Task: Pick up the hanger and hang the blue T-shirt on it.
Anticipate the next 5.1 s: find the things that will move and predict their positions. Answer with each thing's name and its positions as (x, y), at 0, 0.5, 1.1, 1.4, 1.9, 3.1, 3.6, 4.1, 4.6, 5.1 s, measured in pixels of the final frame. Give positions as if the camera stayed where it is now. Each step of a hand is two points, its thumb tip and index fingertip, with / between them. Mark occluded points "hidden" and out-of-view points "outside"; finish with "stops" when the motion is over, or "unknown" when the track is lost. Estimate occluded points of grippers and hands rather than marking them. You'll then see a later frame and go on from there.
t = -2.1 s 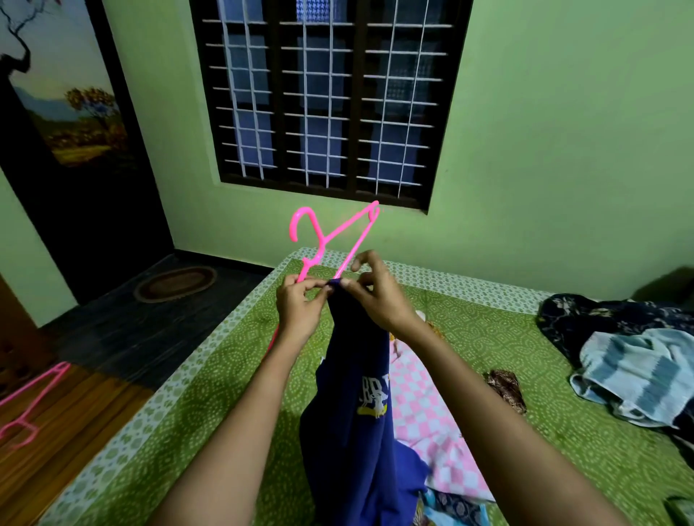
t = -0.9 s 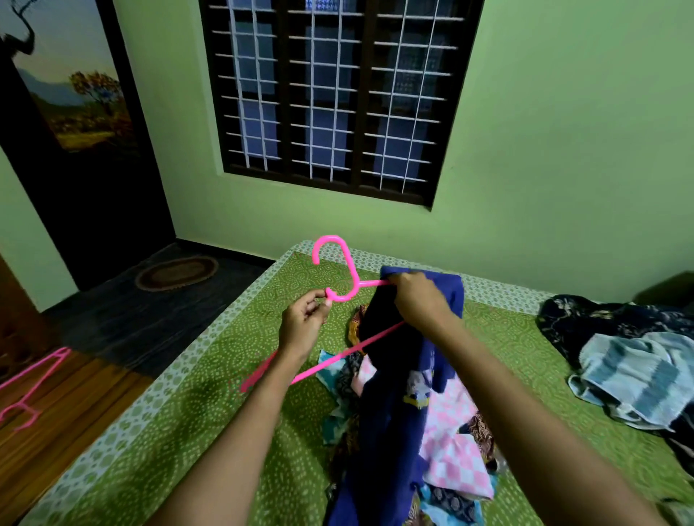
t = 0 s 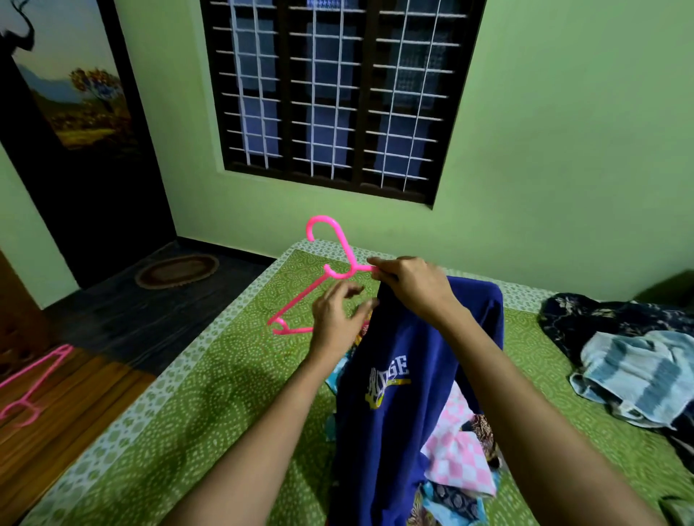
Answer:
pink plastic hanger: (347, 282) (374, 268) (393, 299) (385, 289) (387, 277) (391, 278) (411, 349) outside outside hidden
blue Cambridge T-shirt: (401, 396) (403, 398) (397, 400) (382, 412) (373, 406) (383, 437) outside hidden hidden hidden
left hand: (374, 300)/(361, 291) (368, 345)/(358, 354) (279, 339)/(285, 333) (327, 303)/(330, 295) (351, 278)/(347, 280) (350, 291)/(340, 292) (343, 444)/(334, 422) unknown
right hand: (370, 268)/(366, 250) (403, 254)/(413, 269) (416, 282)/(464, 300) (405, 277)/(453, 298) (413, 264)/(449, 291) (422, 275)/(421, 285) (465, 424)/(462, 424) unknown

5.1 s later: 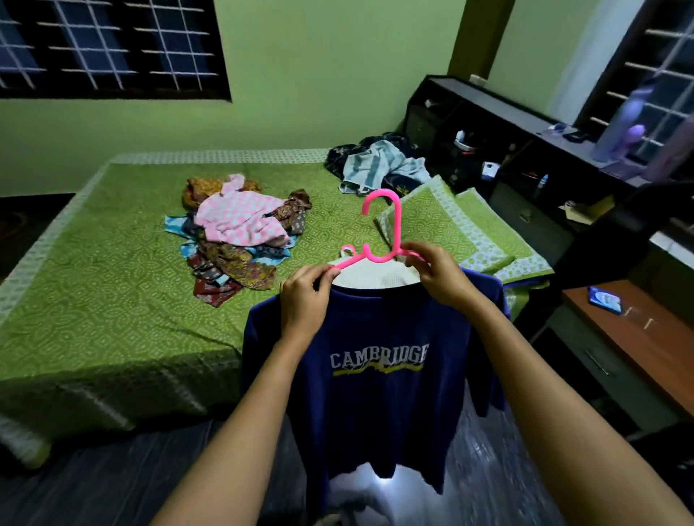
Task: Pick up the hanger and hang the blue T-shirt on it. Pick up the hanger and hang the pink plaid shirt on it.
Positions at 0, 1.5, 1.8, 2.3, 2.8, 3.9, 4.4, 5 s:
pink plastic hanger: (380, 259) (347, 258) (347, 251) stops
blue Cambridge T-shirt: (374, 380) (370, 293) (361, 292) stops
left hand: (334, 268)/(331, 267) (343, 214)/(339, 222) (341, 208)/(339, 219) (315, 206)/(314, 217) (141, 231)/(147, 243) outside outside outside
right hand: (410, 259)/(398, 247) (365, 221)/(368, 223) (368, 218)/(368, 218) (341, 212)/(339, 222) (195, 215)/(194, 230) outside outside outside

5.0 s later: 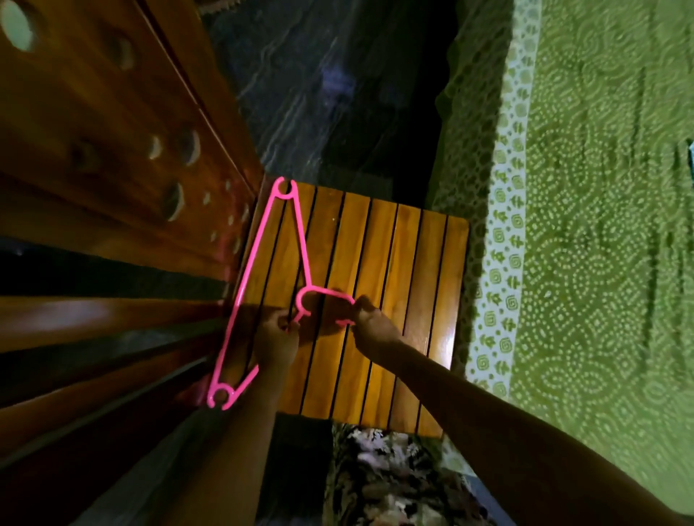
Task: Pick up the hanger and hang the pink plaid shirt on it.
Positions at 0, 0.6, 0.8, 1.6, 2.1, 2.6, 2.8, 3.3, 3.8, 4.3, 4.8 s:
pink plastic hanger: (276, 296) (309, 296) (348, 292) outside outside outside outside outside outside outside outside
left hand: (298, 320)/(291, 316) (330, 312)/(331, 311) (368, 292)/(369, 289) outside outside outside outside outside outside outside outside
right hand: (355, 322)/(344, 314) (388, 327)/(378, 295) (424, 292)/(445, 244) outside outside outside outside outside outside outside outside

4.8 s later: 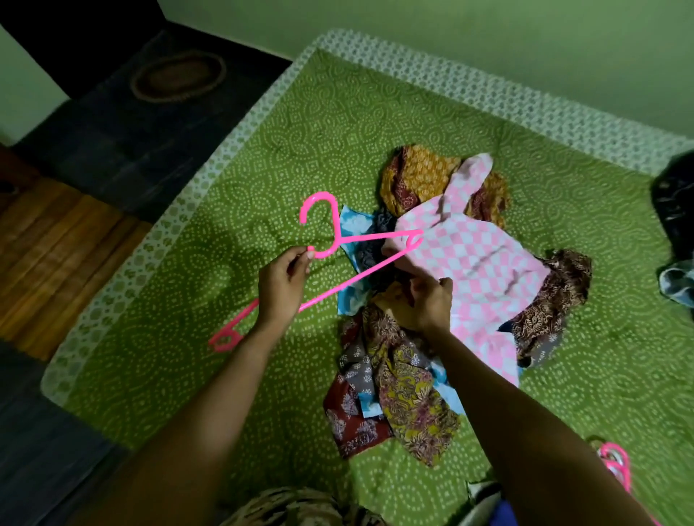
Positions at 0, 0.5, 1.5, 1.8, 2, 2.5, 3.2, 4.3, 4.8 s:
pink plastic hanger: (323, 272) (325, 209) (226, 126) (207, 106) (216, 98) (215, 186) (287, 225) (360, 170) (382, 193)
pink and white plaid shirt: (468, 266) (487, 284) (365, 291) (353, 275) (344, 269) (430, 276) (440, 267) (446, 286) (440, 291)
left hand: (306, 255)/(310, 253) (304, 178)/(311, 180) (203, 164)/(184, 118) (185, 140)/(157, 96) (180, 137)/(167, 90) (142, 134)/(124, 122) (225, 183)/(233, 170) (303, 263)/(272, 283) (235, 233)/(245, 229)
right hand: (393, 299)/(409, 277) (520, 199)/(500, 168) (437, 190)/(453, 98) (479, 216)/(408, 168) (412, 221)/(389, 148) (513, 157)/(493, 121) (527, 140)/(444, 70) (402, 67)/(439, 108) (436, 101)/(472, 113)

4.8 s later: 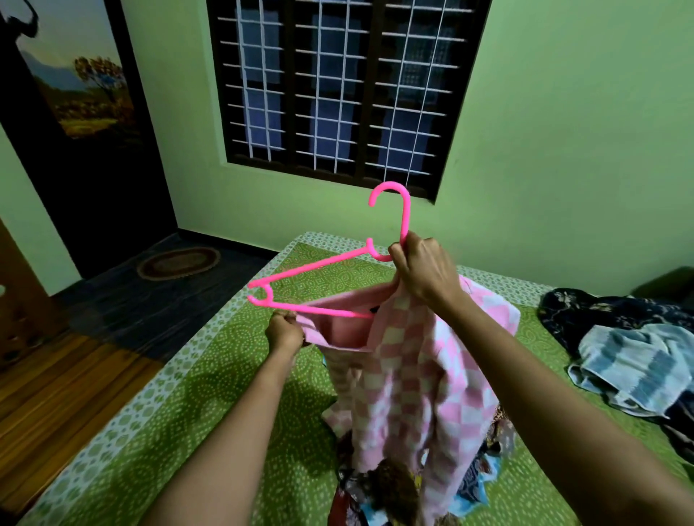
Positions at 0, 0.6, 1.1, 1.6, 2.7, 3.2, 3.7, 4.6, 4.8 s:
pink plastic hanger: (380, 271) (387, 294) (393, 273) (376, 260) (392, 272) (370, 267) (377, 287) outside outside
pink and white plaid shirt: (412, 369) (408, 360) (387, 345) (369, 338) (381, 358) (370, 352) (378, 369) outside hidden
left hand: (290, 319)/(293, 319) (326, 276)/(328, 282) (365, 262)/(358, 256) (343, 247)/(342, 246) (362, 251)/(362, 243) (347, 250)/(338, 251) (354, 273)/(346, 274) outside outside
right hand: (393, 241)/(403, 246) (399, 269)/(412, 269) (407, 248)/(409, 255) (409, 258)/(418, 251) (414, 246)/(409, 252) (412, 255)/(406, 249) (410, 279)/(414, 277) outside outside

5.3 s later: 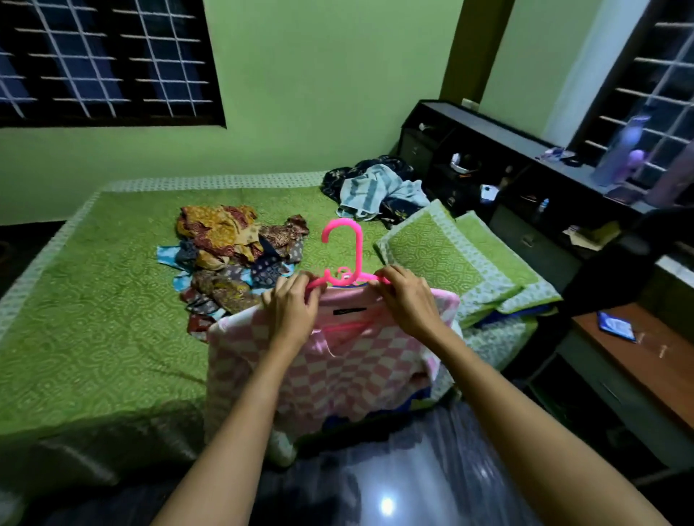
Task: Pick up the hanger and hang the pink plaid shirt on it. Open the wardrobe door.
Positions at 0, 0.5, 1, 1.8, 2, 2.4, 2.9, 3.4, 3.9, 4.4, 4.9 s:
pink plastic hanger: (344, 291) (413, 294) (391, 267) (363, 250) (362, 250) (362, 250) hidden hidden hidden hidden hidden
pink and white plaid shirt: (342, 360) (422, 369) (389, 304) (379, 298) (378, 297) (378, 297) (378, 297) hidden hidden hidden hidden
left hand: (322, 282)/(315, 285) (397, 288)/(389, 290) (382, 264)/(377, 265) (352, 241)/(346, 247) (347, 238)/(345, 247) (333, 217)/(330, 227) (200, 202)/(197, 209) outside unknown
right hand: (373, 280)/(377, 277) (441, 285)/(441, 282) (412, 262)/(411, 264) (369, 248)/(371, 254) (367, 243)/(361, 248) (355, 224)/(349, 237) (237, 193)/(229, 215) outside unknown

